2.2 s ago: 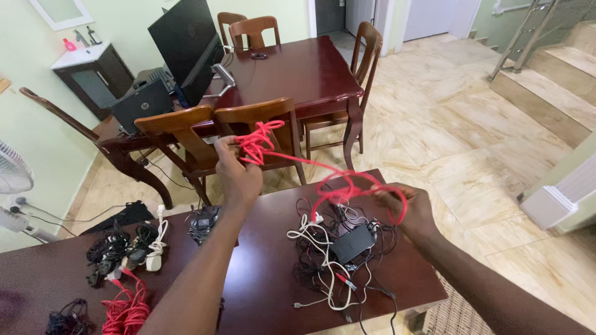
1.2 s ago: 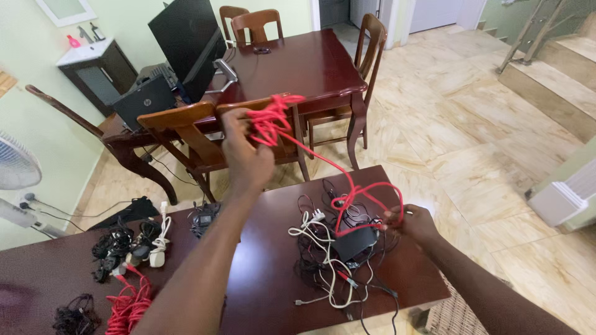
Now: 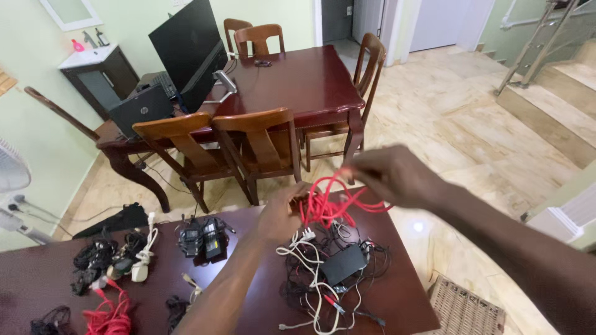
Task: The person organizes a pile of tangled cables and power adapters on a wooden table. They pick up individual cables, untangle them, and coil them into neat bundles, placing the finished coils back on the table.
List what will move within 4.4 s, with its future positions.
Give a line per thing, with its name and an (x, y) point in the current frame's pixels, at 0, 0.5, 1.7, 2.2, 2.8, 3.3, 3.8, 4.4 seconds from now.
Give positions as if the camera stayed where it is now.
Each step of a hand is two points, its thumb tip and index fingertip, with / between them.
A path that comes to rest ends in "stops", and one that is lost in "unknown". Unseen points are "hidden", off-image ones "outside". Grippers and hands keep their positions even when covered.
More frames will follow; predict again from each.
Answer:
red cable: (328, 206) (356, 236) (322, 283) (335, 235) (317, 201) (313, 202) (281, 204) (336, 271)
left hand: (308, 210)/(317, 189) (335, 242)/(338, 207) (305, 283)/(324, 263) (315, 248)/(330, 190) (303, 204)/(306, 183) (300, 213)/(299, 191) (278, 205)/(274, 196) (323, 270)/(332, 252)
right hand: (349, 176)/(344, 169) (335, 187)/(356, 205) (315, 222)/(320, 212) (356, 230)/(350, 218) (376, 236)/(367, 241) (336, 217)/(329, 202) (317, 272)/(325, 284) (329, 220)/(336, 215)

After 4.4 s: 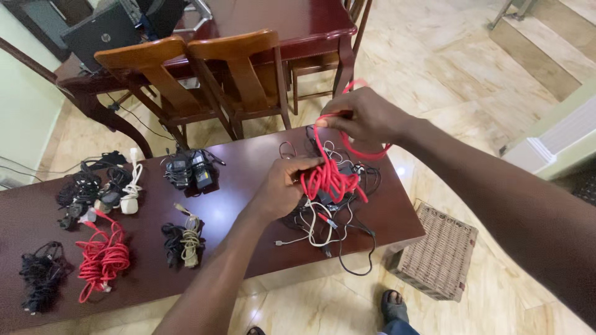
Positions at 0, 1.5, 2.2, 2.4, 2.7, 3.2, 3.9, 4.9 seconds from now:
red cable: (329, 180) (276, 124) (294, 125) (320, 159) (342, 171) (305, 123) (265, 98) (284, 95)
left hand: (315, 181)/(324, 164) (279, 135)/(266, 130) (289, 133)/(283, 122) (306, 161)/(315, 145) (327, 176)/(338, 157) (296, 140)/(295, 119) (262, 120)/(254, 101) (280, 109)/(276, 98)
right hand: (323, 129)/(329, 126) (358, 194)/(356, 192) (366, 225)/(355, 211) (369, 155)/(339, 144) (338, 114)/(333, 111) (323, 194)/(321, 185) (360, 202)/(350, 192) (334, 185)/(324, 190)

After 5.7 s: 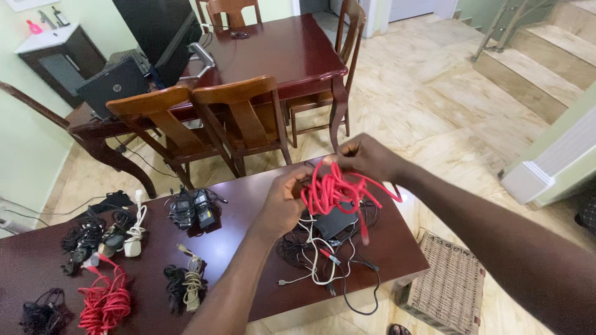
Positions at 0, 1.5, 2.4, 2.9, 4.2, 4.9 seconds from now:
red cable: (331, 192) (297, 173) (321, 190) (310, 174) (324, 198) (296, 179)
left hand: (323, 198)/(327, 178) (284, 179)/(281, 172) (309, 200)/(313, 175) (304, 180)/(300, 172) (314, 206)/(314, 192) (290, 197)/(286, 178)
right hand: (327, 165)/(346, 176) (352, 243)/(343, 229) (330, 196)/(343, 207) (324, 254)/(327, 253) (332, 158)/(331, 158) (329, 203)/(327, 200)

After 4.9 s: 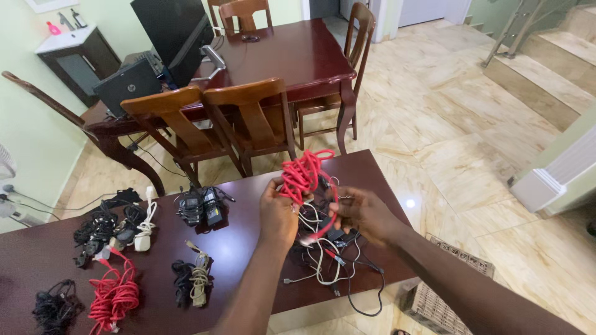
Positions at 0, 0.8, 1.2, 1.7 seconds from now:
red cable: (303, 177) (305, 183) (309, 187) (330, 207)
left hand: (296, 195)/(293, 176) (299, 200)/(288, 188) (300, 201)/(293, 189) (321, 215)/(315, 205)
right hand: (335, 202)/(333, 199) (337, 186)/(335, 204) (334, 183)/(334, 195) (340, 175)/(335, 183)

